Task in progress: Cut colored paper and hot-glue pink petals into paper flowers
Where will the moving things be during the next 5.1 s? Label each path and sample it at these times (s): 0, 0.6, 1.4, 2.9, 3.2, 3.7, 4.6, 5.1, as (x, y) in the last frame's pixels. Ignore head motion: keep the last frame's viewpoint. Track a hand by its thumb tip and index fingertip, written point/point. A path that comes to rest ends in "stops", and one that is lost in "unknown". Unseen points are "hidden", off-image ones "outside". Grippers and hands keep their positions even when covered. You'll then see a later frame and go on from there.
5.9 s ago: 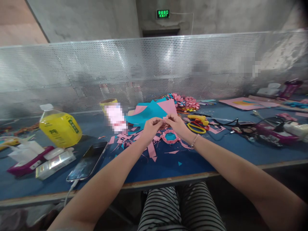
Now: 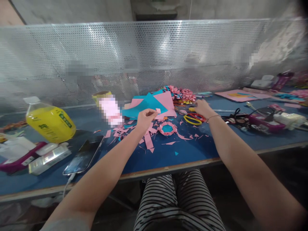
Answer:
small pink paper strip: (158, 111) (159, 110) (160, 111) (150, 109) (149, 109) (149, 110) hidden hidden
pink and teal paper flower: (167, 128) (167, 128) (167, 128) (157, 112) stops
left hand: (159, 113)/(157, 114) (159, 112)/(158, 113) (161, 113)/(160, 115) (154, 110)/(150, 113) (154, 110)/(150, 113) (154, 111)/(150, 113) (152, 110)/(148, 114) (151, 109)/(149, 113)
right hand: (190, 108)/(191, 107) (160, 113)/(162, 114) (162, 112)/(164, 113) (167, 112)/(171, 111) (164, 115)/(166, 113) (165, 114)/(167, 111) (164, 112)/(166, 110) (162, 113)/(165, 110)

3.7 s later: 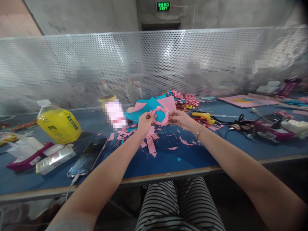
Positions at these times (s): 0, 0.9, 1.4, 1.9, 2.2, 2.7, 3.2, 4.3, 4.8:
left hand: (157, 115)/(153, 117) (155, 114)/(152, 118) (155, 113)/(152, 117) (156, 117)/(156, 114) (152, 119)/(156, 114) (157, 116)/(160, 114) (155, 118)/(157, 114) (156, 121)/(157, 113) (157, 115)/(155, 114)
right hand: (168, 119)/(170, 116) (167, 116)/(169, 114) (165, 118)/(168, 114) (171, 115)/(171, 114) (172, 117)/(171, 116) (172, 118)/(172, 116) (172, 119)/(170, 120) (169, 122)/(168, 123) (169, 116)/(172, 110)

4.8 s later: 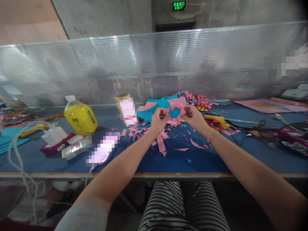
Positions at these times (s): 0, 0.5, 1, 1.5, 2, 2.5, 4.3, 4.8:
pink and teal paper flower: (175, 114) (177, 121) (182, 134) (179, 134) stops
left hand: (169, 114)/(166, 114) (166, 118)/(167, 121) (164, 129)/(160, 129) (165, 135)/(163, 133) (168, 129)/(164, 130) (163, 123)/(162, 125) (169, 120)/(168, 120) (168, 118)/(163, 116)
right hand: (181, 116)/(183, 110) (183, 122)/(181, 118) (181, 129)/(187, 131) (181, 130)/(186, 134) (181, 125)/(184, 126) (182, 123)/(183, 124) unknown

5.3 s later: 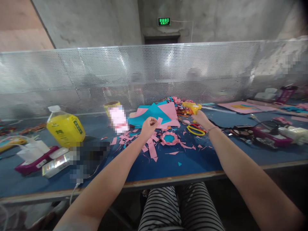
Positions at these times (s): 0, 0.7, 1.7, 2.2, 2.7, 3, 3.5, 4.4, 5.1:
yellow hot glue gun: hidden (174, 114) (174, 111) (173, 111) (172, 111) (184, 105) (187, 106) (176, 110) (177, 110)
left hand: (157, 123)/(156, 122) (163, 126)/(161, 122) (167, 126)/(161, 125) (167, 125)/(164, 127) (167, 126)/(164, 128) (164, 123)/(160, 127) stops

